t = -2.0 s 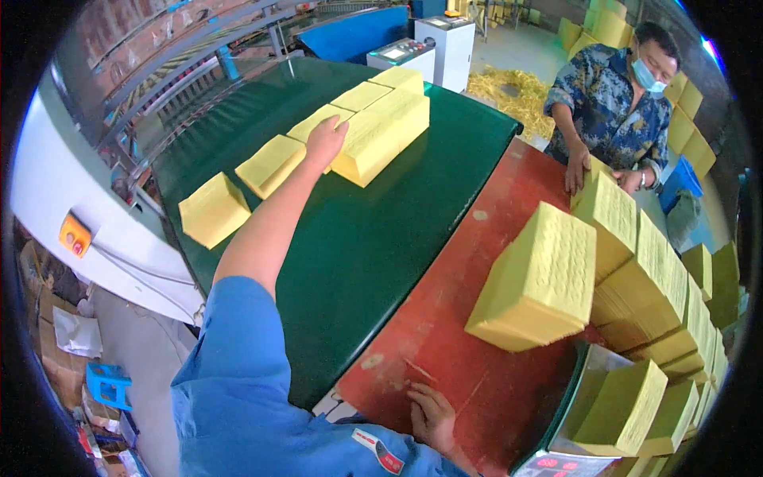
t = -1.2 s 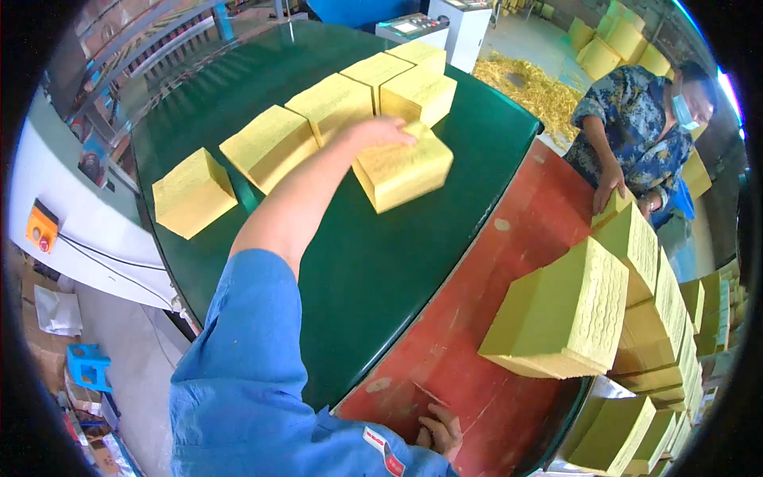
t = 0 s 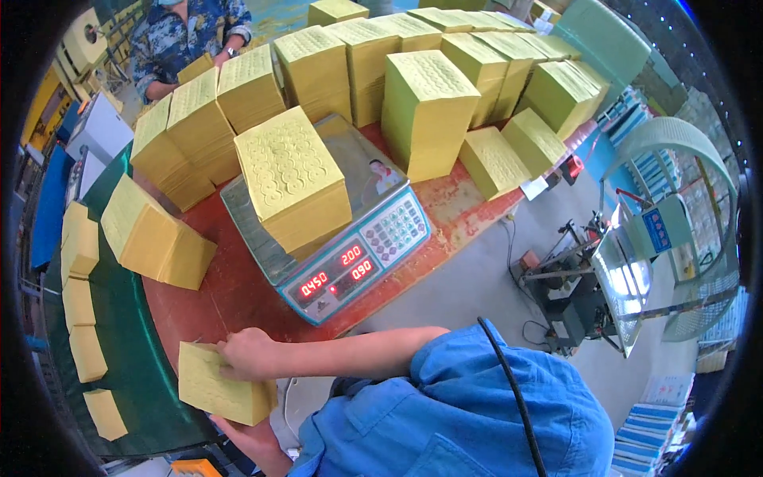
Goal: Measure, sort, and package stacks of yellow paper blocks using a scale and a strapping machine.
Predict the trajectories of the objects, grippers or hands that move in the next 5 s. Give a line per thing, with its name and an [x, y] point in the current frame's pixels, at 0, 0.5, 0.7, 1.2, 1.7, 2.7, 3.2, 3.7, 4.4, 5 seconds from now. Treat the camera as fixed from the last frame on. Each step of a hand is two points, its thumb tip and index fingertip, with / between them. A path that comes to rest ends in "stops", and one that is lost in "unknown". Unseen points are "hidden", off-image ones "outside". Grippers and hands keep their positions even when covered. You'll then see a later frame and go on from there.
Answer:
yellow embossed paper block: [224, 384] [234, 376] [233, 385] [203, 164] [264, 128] [272, 115] [272, 129] [272, 129] [272, 129] [339, 142]
yellow embossed paper block: [292, 181] [292, 181] [292, 181] [292, 181] [292, 181] [314, 200] [313, 205] [313, 205] [313, 205] [387, 226]
left hand: [210, 420]/[219, 390] [232, 399]/[233, 381] [244, 414]/[243, 393] [163, 220]/[174, 174] [216, 113]/[241, 123] [232, 146]/[258, 136] [240, 309]/[258, 246] [293, 329]/[303, 306] [160, 163]/[201, 163] [314, 184]/[324, 171]
right hand: [228, 374]/[232, 354] [285, 352]/[283, 336] [269, 358]/[276, 341] [291, 137]/[282, 146] [321, 117]/[309, 133] [324, 101]/[300, 118] [457, 197]/[396, 181] [457, 254]/[426, 234] [367, 138]/[344, 135] [407, 177]/[389, 168]

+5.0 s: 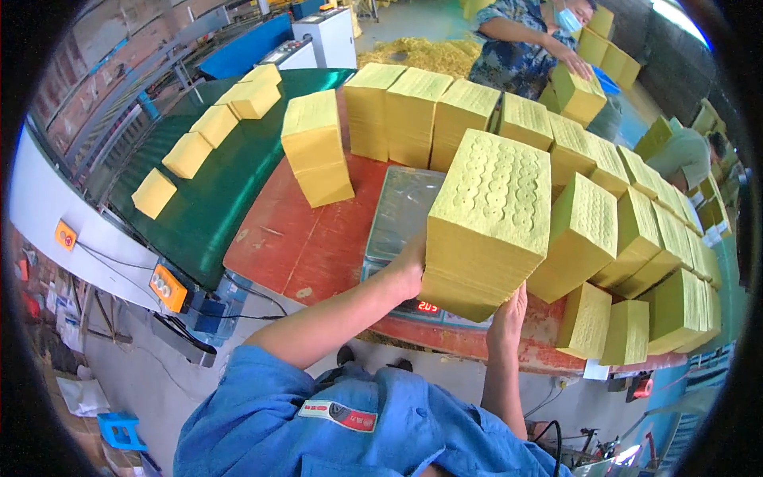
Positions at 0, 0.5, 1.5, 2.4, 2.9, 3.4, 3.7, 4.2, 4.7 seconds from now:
yellow embossed paper block: [489, 209] [510, 223] [253, 156] [298, 142] [304, 120] stops
yellow embossed paper block: [467, 292] [480, 295] [264, 202] [293, 190] [324, 190] hidden hidden hidden hidden
small yellow paper block: [626, 333] [626, 333] [626, 333] [626, 333] [626, 333] [624, 331] [607, 347] [612, 347] [617, 380]
left hand: [450, 221]/[465, 220] [476, 157]/[490, 176] [228, 155]/[245, 157] [282, 130]/[299, 138] [320, 136]/[341, 116] [636, 302]/[631, 279] [628, 338]/[625, 326] [623, 321]/[614, 319] [636, 378]/[637, 350]
right hand: [513, 275]/[509, 258] [525, 295]/[521, 283] [295, 180]/[302, 185] [371, 188]/[377, 187] [517, 339]/[522, 325] [604, 386]/[605, 379] [609, 383]/[603, 373] [613, 375]/[611, 364] [619, 400]/[617, 382]

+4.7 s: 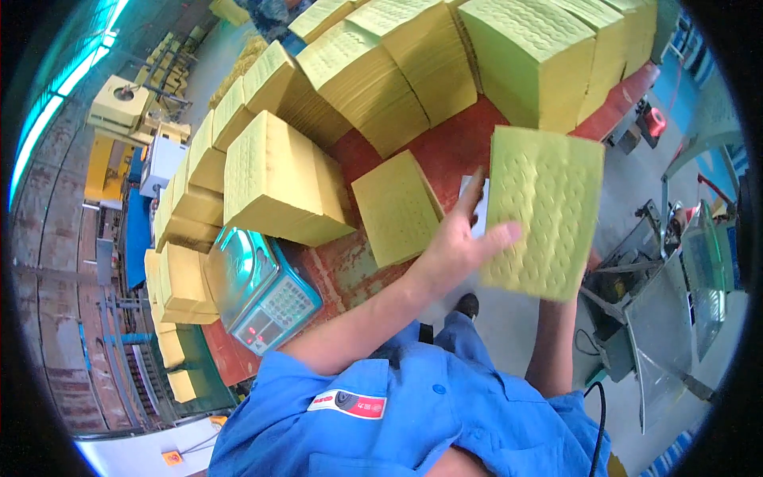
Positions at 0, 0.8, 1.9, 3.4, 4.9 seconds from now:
small yellow paper block: [539, 212] [179, 363] [173, 223] hidden hidden
thin yellow paper block: [397, 209] [397, 209] [397, 209] [406, 206] [384, 246]
single white card: [475, 203] [475, 203] hidden [498, 189] [478, 174]
left hand: [513, 228]/[500, 173] [183, 404]/[181, 380] [172, 228]/[179, 222] [386, 190]/[379, 172] [393, 278]/[348, 219]
right hand: [571, 233]/[550, 209] [269, 330]/[268, 313] [175, 329]/[186, 314] [516, 216]/[529, 201] [412, 277]/[421, 216]

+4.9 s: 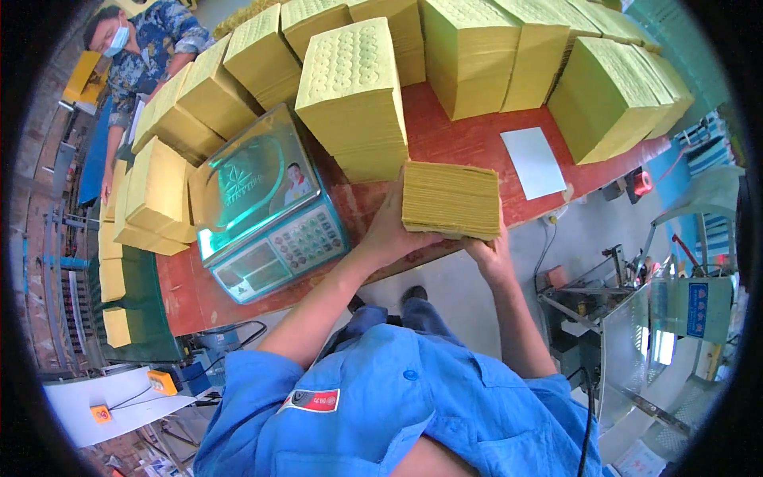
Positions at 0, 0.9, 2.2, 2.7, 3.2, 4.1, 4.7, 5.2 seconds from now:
thin yellow paper block: [451, 200] [226, 250] hidden hidden hidden hidden hidden hidden
left hand: [439, 239]/[415, 163] [212, 325]/[187, 267] [102, 234]/[103, 224] [210, 309]/[220, 310] [420, 284]/[430, 290] [576, 452]/[575, 453] [596, 429]/[602, 428] [597, 426]/[600, 425]
right hand: [465, 240]/[482, 184] [280, 281]/[297, 224] [199, 316]/[201, 298] [328, 392]/[326, 369] [423, 389]/[427, 366] [566, 469]/[573, 460] [577, 442]/[575, 440] [577, 391]/[580, 386]

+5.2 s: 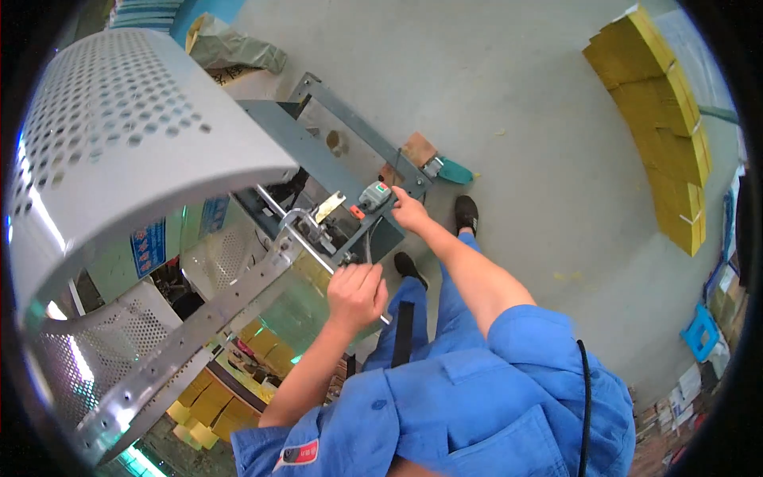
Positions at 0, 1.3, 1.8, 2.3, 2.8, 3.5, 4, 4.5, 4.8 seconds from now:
left hand: [381, 283]/[379, 271] [386, 275]/[379, 278] [387, 281]/[383, 275] [387, 284]/[384, 273] [392, 282]/[386, 283] [314, 427]/[311, 426] [288, 414]/[278, 420] [272, 420]/[262, 421] [277, 424]/[271, 425]
right hand: [393, 213]/[392, 189] [430, 229]/[429, 205] [390, 209]/[382, 185] [404, 207]/[403, 186] [428, 285]/[418, 279] [310, 429]/[310, 426] [293, 393]/[297, 391] [271, 317]/[273, 307] [265, 309]/[267, 301]

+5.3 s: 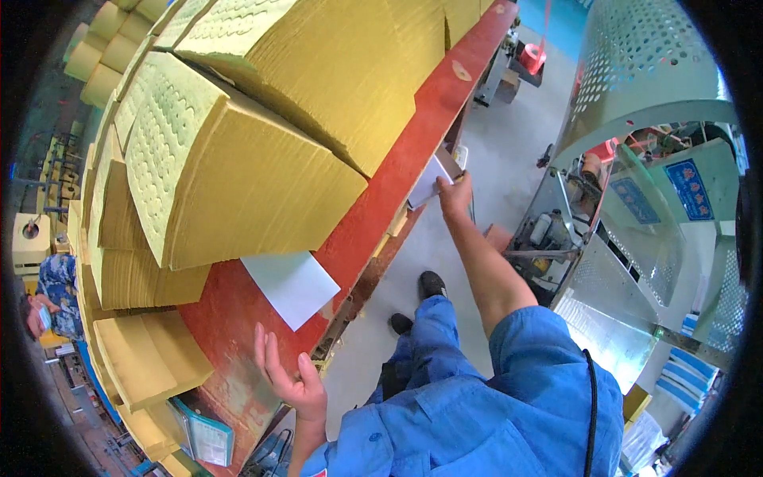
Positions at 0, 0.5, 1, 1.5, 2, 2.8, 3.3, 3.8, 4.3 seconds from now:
stack of white cards: [429, 181] [426, 183] [429, 186] [449, 181] [323, 402] [171, 424] stops
left hand: [300, 355]/[270, 334] [370, 350]/[361, 330] [391, 321]/[391, 308] [370, 366]/[366, 359] [300, 414]/[302, 405] [177, 424]/[182, 418] [206, 456]/[201, 453] [214, 462]/[212, 458] [190, 452]/[181, 450]
right hand: [441, 180]/[464, 170] [438, 185]/[443, 170] [433, 186]/[439, 177] [462, 169]/[466, 162] [375, 373]/[359, 360] [197, 401]/[192, 386] [236, 404]/[217, 378] [236, 406]/[216, 383] [226, 409]/[214, 386]

